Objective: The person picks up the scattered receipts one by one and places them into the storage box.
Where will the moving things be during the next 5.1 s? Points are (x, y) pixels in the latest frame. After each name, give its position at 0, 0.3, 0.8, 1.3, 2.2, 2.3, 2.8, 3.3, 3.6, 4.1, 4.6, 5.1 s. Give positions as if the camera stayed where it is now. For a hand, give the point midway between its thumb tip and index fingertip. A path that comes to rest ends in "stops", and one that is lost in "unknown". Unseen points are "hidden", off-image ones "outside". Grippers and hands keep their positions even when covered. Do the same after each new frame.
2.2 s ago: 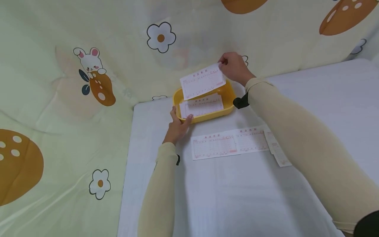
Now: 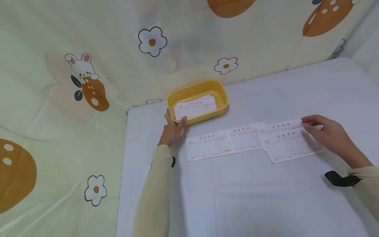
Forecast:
white receipt with red print: (293, 144) (291, 143) (292, 141) (294, 142) (294, 134) (293, 133) (296, 130) (284, 121) (269, 107) (239, 91) (214, 76) (200, 71)
right hand: (304, 122) (310, 133) (310, 134) (309, 134) (313, 135) (313, 134) (322, 129) (310, 119) (293, 107) (262, 91) (238, 77) (224, 70)

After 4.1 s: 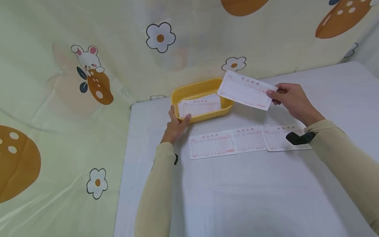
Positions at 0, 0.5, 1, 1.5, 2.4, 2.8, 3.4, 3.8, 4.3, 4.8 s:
white receipt with red print: (247, 91) (222, 75) (208, 69) (200, 85) (202, 107) stops
white receipt with red print: (284, 138) (284, 138) (284, 138) (284, 138) (284, 138) (284, 138) (284, 138) (284, 138) (323, 140) (332, 140)
right hand: (270, 93) (246, 76) (232, 69) (223, 82) (242, 86) (265, 98) (299, 112) (313, 125) (317, 128) (320, 126)

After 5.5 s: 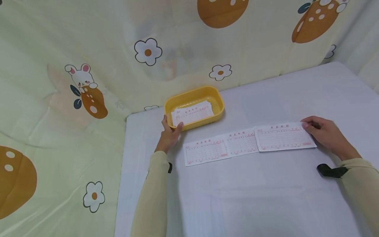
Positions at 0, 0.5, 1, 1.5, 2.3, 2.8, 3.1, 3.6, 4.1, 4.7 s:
white receipt with red print: (285, 137) (283, 134) (275, 128) (253, 116) (223, 106) (202, 103) (194, 104) (188, 106) (190, 115) (190, 115)
right hand: (303, 124) (303, 122) (298, 115) (278, 104) (247, 95) (226, 92) (217, 93) (210, 94) (208, 93) (219, 93)

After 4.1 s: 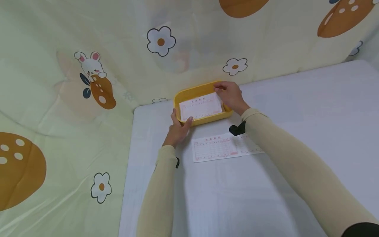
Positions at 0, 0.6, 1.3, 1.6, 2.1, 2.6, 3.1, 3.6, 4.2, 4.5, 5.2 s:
white receipt with red print: (248, 145) (248, 145) (248, 145) (248, 145) (260, 147) (258, 134) (260, 127) (257, 123) (234, 105) (215, 97) (200, 82)
right hand: (221, 88) (233, 88) (266, 114) (274, 125) (273, 134) (281, 126) (287, 123) (285, 120) (262, 100) (244, 90) (228, 75)

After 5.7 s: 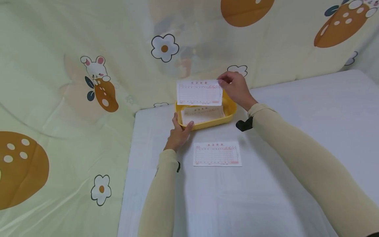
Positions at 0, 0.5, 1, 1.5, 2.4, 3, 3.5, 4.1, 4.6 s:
white receipt with red print: (200, 93) (199, 99) (206, 111) stops
right hand: (224, 82) (221, 87) (222, 90) (226, 96) (240, 132) (240, 142) (241, 145) (241, 145) (242, 141)

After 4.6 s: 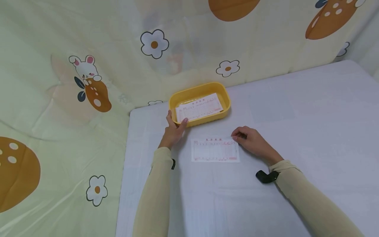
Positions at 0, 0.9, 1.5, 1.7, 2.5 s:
white receipt with red print: (215, 149) (208, 117) (196, 90) (194, 82) (195, 90)
right hand: (237, 137) (235, 110) (221, 81) (220, 72) (218, 80)

